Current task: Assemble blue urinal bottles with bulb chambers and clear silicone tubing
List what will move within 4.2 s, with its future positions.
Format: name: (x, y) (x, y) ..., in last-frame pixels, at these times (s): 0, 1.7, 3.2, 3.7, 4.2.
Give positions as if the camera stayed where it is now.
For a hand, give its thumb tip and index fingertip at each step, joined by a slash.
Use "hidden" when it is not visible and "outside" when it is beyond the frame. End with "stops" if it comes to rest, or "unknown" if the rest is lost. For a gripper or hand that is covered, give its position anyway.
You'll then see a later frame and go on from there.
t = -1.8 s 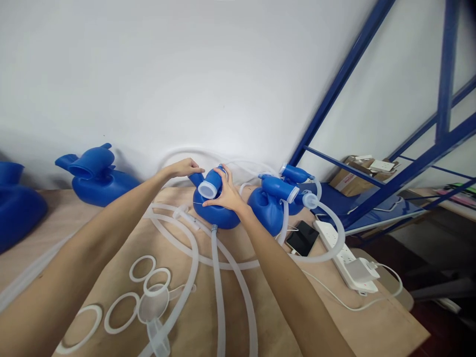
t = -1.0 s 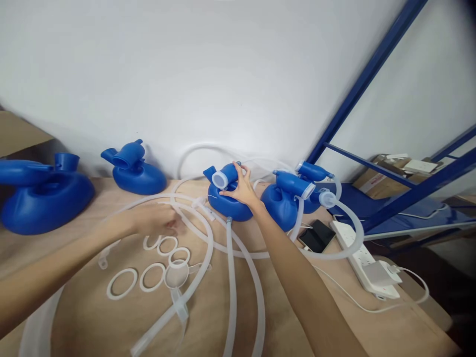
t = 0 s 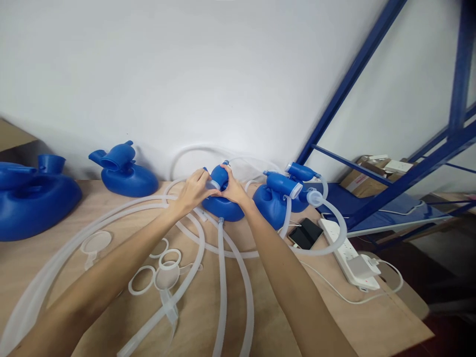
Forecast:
translucent round cap: (212, 184) hidden (211, 204) (174, 234) (113, 285)
left hand: (219, 188)/(209, 183) (211, 197)/(220, 188) (218, 187)/(214, 189) (211, 203)/(211, 202) unknown
right hand: (211, 194)/(221, 165) (219, 191)/(226, 164) (218, 190)/(226, 164) (220, 191)/(227, 165) (215, 189)/(226, 165)

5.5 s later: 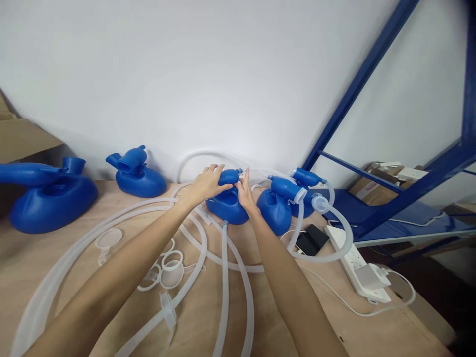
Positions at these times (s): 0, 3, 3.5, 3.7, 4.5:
blue bulb chamber: (228, 178) (223, 171) (217, 169) (219, 185) (219, 185)
clear silicone tube: (238, 268) (261, 264) (275, 256) (351, 297) (404, 318)
left hand: (229, 186)/(223, 166) (224, 186)/(224, 167) (228, 178)/(216, 160) (195, 187)/(189, 181) (180, 208)/(175, 200)
right hand: (234, 182)/(245, 166) (252, 140)/(250, 142) (279, 102)/(269, 109) (338, 46)/(312, 69) (461, 105)/(417, 127)

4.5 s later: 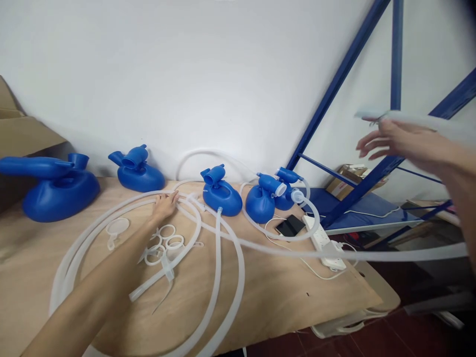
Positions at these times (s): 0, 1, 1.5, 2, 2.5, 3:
clear silicone tube: (335, 255) (268, 283) (286, 263) (304, 243) (262, 246) (251, 243)
left hand: (178, 202)/(174, 195) (176, 195)/(171, 189) (175, 193)/(172, 189) (194, 188)/(190, 187) (221, 204)/(219, 207) (225, 211)/(217, 207)
right hand: (368, 124)/(354, 136) (281, 297)/(268, 280) unknown

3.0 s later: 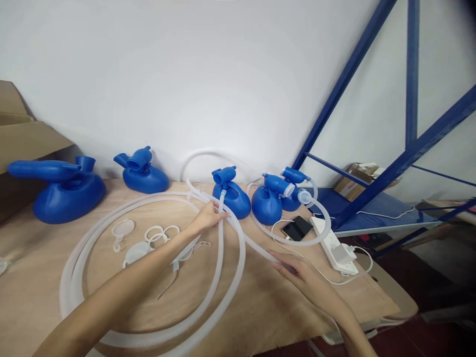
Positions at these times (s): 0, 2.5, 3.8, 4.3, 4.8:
clear silicone tube: (257, 247) (251, 248) (232, 304) (239, 291) (241, 270)
left hand: (229, 213)/(221, 209) (187, 150)/(192, 150) (125, 201)/(126, 199) unknown
right hand: (272, 263)/(264, 252) (300, 320)/(291, 303) (218, 288)/(210, 271) (226, 257)/(220, 235) unknown

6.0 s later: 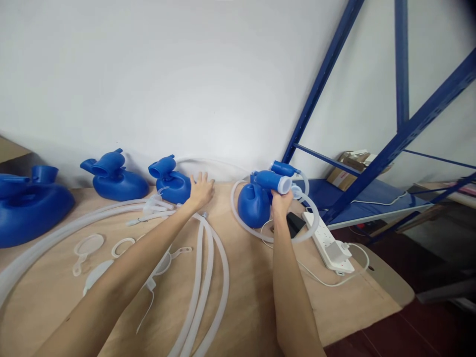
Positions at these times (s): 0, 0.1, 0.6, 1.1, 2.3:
blue bulb chamber with clear cap: (271, 180) (273, 180) (265, 171) (253, 165) (266, 177)
clear silicone tube: (205, 162) (205, 162) (226, 179) (215, 180) (214, 185)
left hand: (213, 187)/(215, 180) (222, 185)/(224, 175) (233, 179)/(237, 175) (233, 166)/(237, 172) (237, 179)/(238, 184)
right hand: (270, 187)/(275, 181) (272, 186)/(277, 180) (270, 179)/(273, 169) (256, 177)/(261, 169) (270, 186)/(276, 176)

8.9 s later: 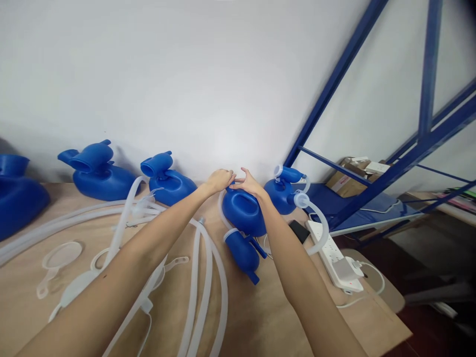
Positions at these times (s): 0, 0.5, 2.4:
right hand: (229, 189)/(240, 167) (227, 189)/(236, 168) (226, 185)/(225, 176)

